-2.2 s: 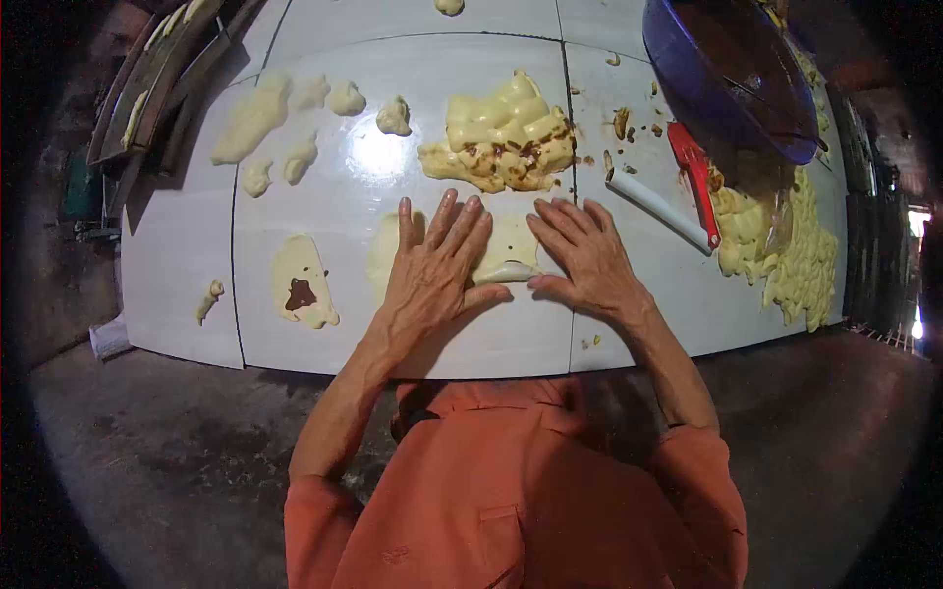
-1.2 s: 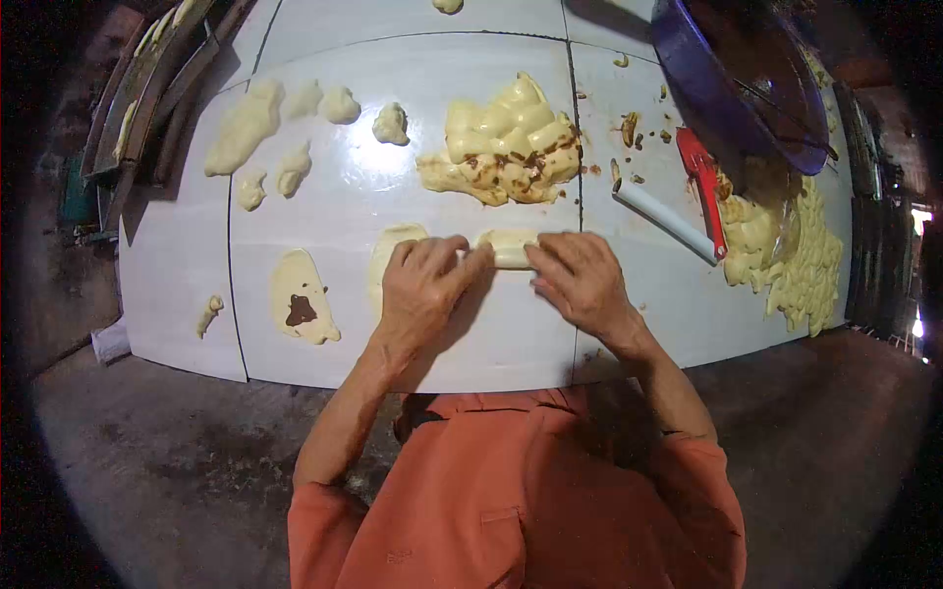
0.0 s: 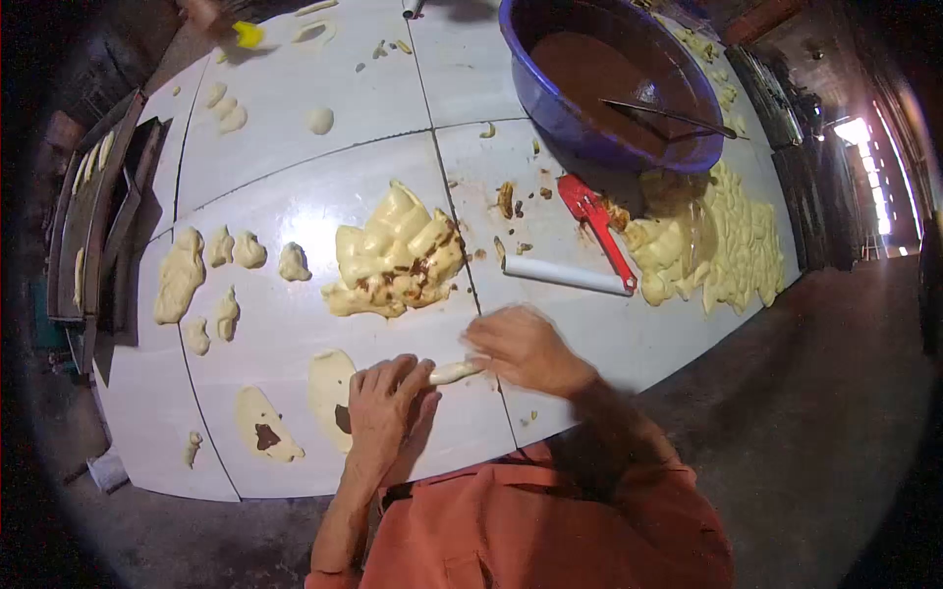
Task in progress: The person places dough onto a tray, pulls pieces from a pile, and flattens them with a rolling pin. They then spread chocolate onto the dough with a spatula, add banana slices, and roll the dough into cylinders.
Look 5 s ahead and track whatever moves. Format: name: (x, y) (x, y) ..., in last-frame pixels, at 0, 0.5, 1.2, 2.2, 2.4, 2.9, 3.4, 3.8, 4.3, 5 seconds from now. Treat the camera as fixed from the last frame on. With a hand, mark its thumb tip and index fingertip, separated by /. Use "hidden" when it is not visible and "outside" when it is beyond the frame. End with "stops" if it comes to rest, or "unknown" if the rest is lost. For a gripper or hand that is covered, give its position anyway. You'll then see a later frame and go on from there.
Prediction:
red spatula: (595, 224) (595, 224) (591, 211) (550, 238) (544, 238) (540, 233) (533, 231) (531, 228) (543, 221) (572, 209)
yellow banana slice: (505, 199) (499, 198) (522, 232) (520, 229) (520, 230) (518, 227) (517, 227) (517, 228) stops
left hand: (432, 392)/(429, 362) (399, 393)/(389, 366) (474, 330)/(474, 306) (530, 250)/(523, 239) (532, 248)/(525, 240) (529, 251)/(526, 231) (529, 252)/(525, 236) (528, 254)/(523, 237) (518, 246)/(520, 232) (505, 233)/(506, 227)
right hand: (478, 357)/(469, 335) (499, 205)/(509, 193) (578, 230)/(584, 212) (559, 247)/(565, 245) (559, 246)/(565, 243) (555, 243)/(560, 242) (551, 241)/(556, 244) (549, 241)/(555, 243) (550, 229)/(558, 231) (576, 214)/(591, 186)

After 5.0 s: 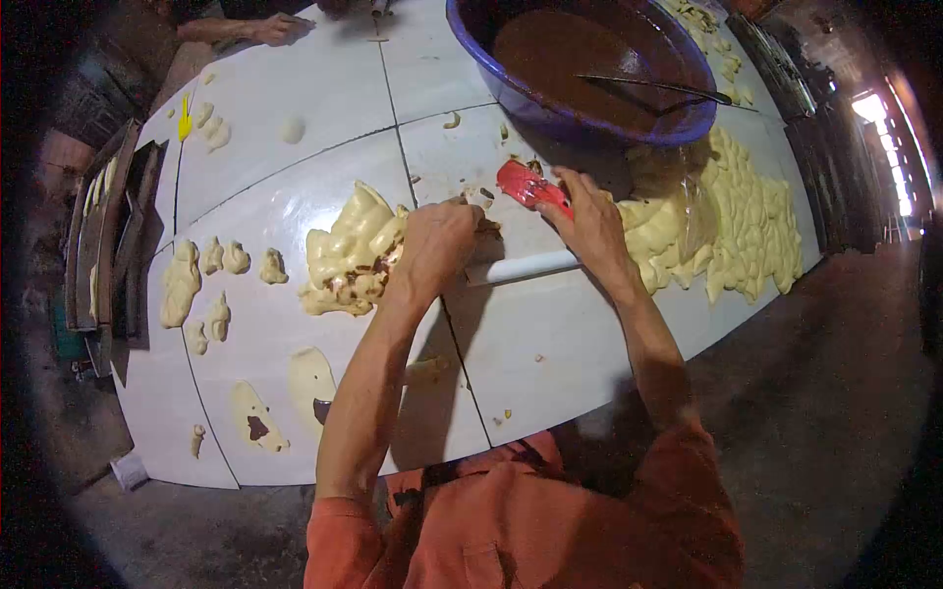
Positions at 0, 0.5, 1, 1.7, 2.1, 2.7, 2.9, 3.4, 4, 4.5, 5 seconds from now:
filled dough piece: (311, 389) (311, 389) (311, 389) (318, 393) (316, 387) (309, 384) (317, 380) (312, 373) (320, 367) (314, 369) (311, 359)
yellow banana slice: (486, 225) (441, 254) (313, 427) (314, 424) hidden hidden hidden hidden hidden hidden hidden
left hand: (469, 225)/(472, 219) (434, 263)/(424, 243) (289, 440)/(283, 435) (310, 440)/(304, 432) (298, 427)/(294, 411) (296, 420)/(289, 409) (298, 412)/(291, 402) (286, 406)/(282, 395) (312, 399)/(278, 345) (299, 406)/(273, 362) (284, 388)/(279, 372)
right hand: (543, 199)/(560, 168) (450, 254)/(450, 239) (320, 430)/(321, 420) (341, 434)/(338, 425) (334, 418)/(325, 402) (314, 409)/(315, 397) (327, 409)/(325, 396) (330, 388)/(319, 378) (323, 396)/(310, 343) (329, 404)/(302, 354) (324, 377)/(313, 362)

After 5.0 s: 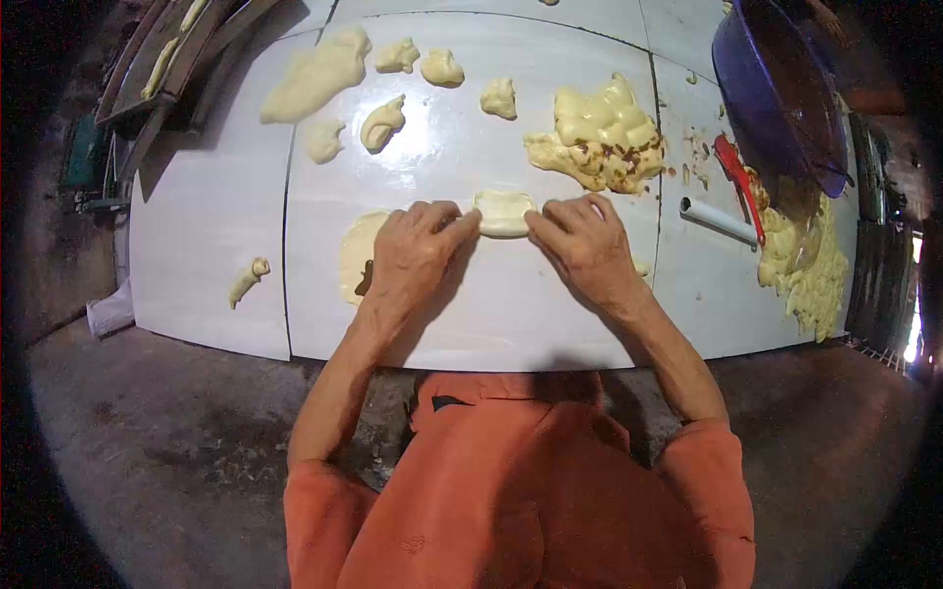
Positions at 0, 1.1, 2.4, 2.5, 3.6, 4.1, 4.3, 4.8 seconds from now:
filled dough piece: (641, 269) (641, 269) (641, 269) (641, 269) (617, 262) (609, 265) stops
filled dough piece: (504, 215) (526, 194) (609, 257) (609, 254) (603, 276) (611, 280) stops
red spatula: (740, 181) (740, 181) (740, 181) (740, 181) (740, 181) (735, 170) (736, 163) (760, 200)
left hand: (468, 235)/(476, 212) (498, 198)/(494, 183) (592, 260)/(595, 246) (586, 255)/(589, 242) (588, 274)/(598, 253) (591, 256)/(596, 222) (629, 191)/(644, 172) (661, 169)/(669, 156)
right hand: (536, 239)/(536, 216) (566, 193)/(551, 177) (642, 266)/(645, 251) (642, 266)/(646, 249) (637, 280)/(637, 254) (745, 174)/(750, 162) (750, 179)/(754, 166) (769, 204)/(778, 194)

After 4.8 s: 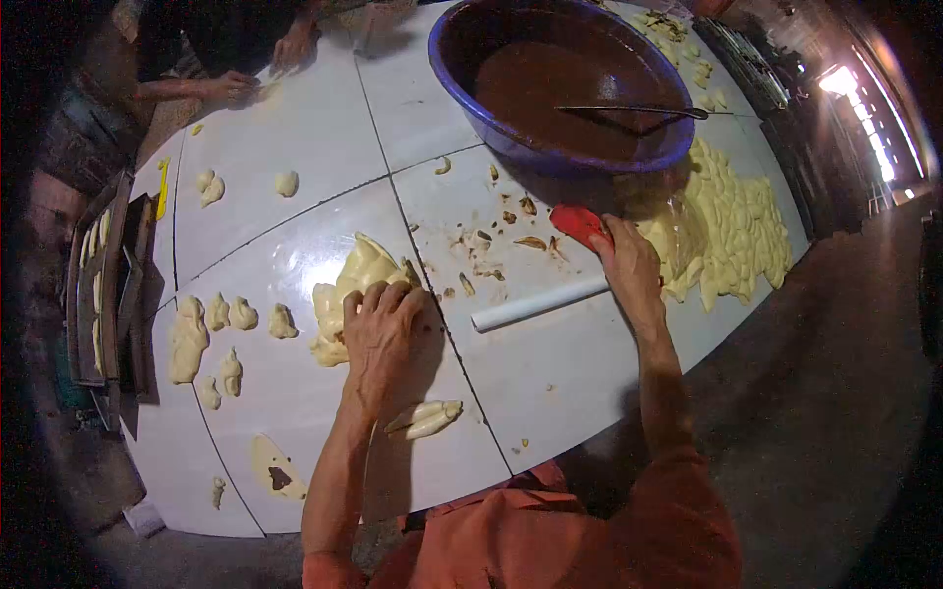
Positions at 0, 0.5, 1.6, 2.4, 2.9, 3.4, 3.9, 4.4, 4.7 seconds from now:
browned banana slice: hidden hidden hidden (425, 273) (461, 279) (342, 439) (273, 483) (276, 481) (265, 481)
left hand: (418, 311)/(420, 292) (413, 283)/(395, 269) (408, 310)/(401, 293) (402, 288)/(408, 270) (437, 292)/(412, 268) (321, 487)/(309, 477) (274, 504)/(266, 497) (281, 498)/(271, 491) (244, 482)/(241, 478)
right hand: (594, 234)/(603, 211) (513, 247)/(517, 231) (437, 281)/(428, 270) (433, 272)/(443, 264) (470, 280)/(456, 267) (336, 442)/(337, 430) (271, 485)/(269, 473) (295, 494)/(288, 486) (276, 479)/(271, 471)

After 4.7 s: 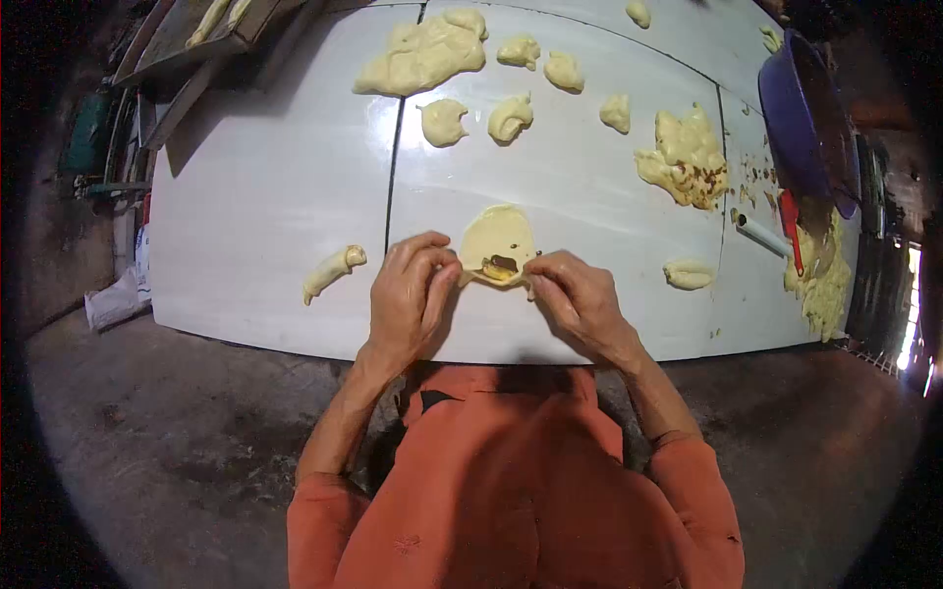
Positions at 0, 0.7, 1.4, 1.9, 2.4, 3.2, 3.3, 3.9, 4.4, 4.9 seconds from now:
filled dough piece: (498, 247) (500, 246) (503, 242) (499, 242) (502, 252) (498, 237) (501, 235) (498, 223) (498, 217) (496, 211)
left hand: (454, 264)/(450, 257) (485, 273)/(474, 260) (480, 276)/(486, 257) (469, 273)/(473, 256) (504, 281)/(496, 205) (496, 286)/(476, 190) (474, 285)/(470, 211) (476, 253)/(475, 223) (471, 243)/(473, 217) (475, 233)/(480, 205)
right hand: (534, 274)/(531, 261) (517, 271)/(516, 256) (528, 246)/(539, 236) (527, 274)/(527, 245) (503, 291)/(507, 207) (512, 263)/(522, 189) (528, 280)/(530, 211) (523, 256)/(524, 225) (529, 233)/(524, 208) (521, 236)/(515, 205)

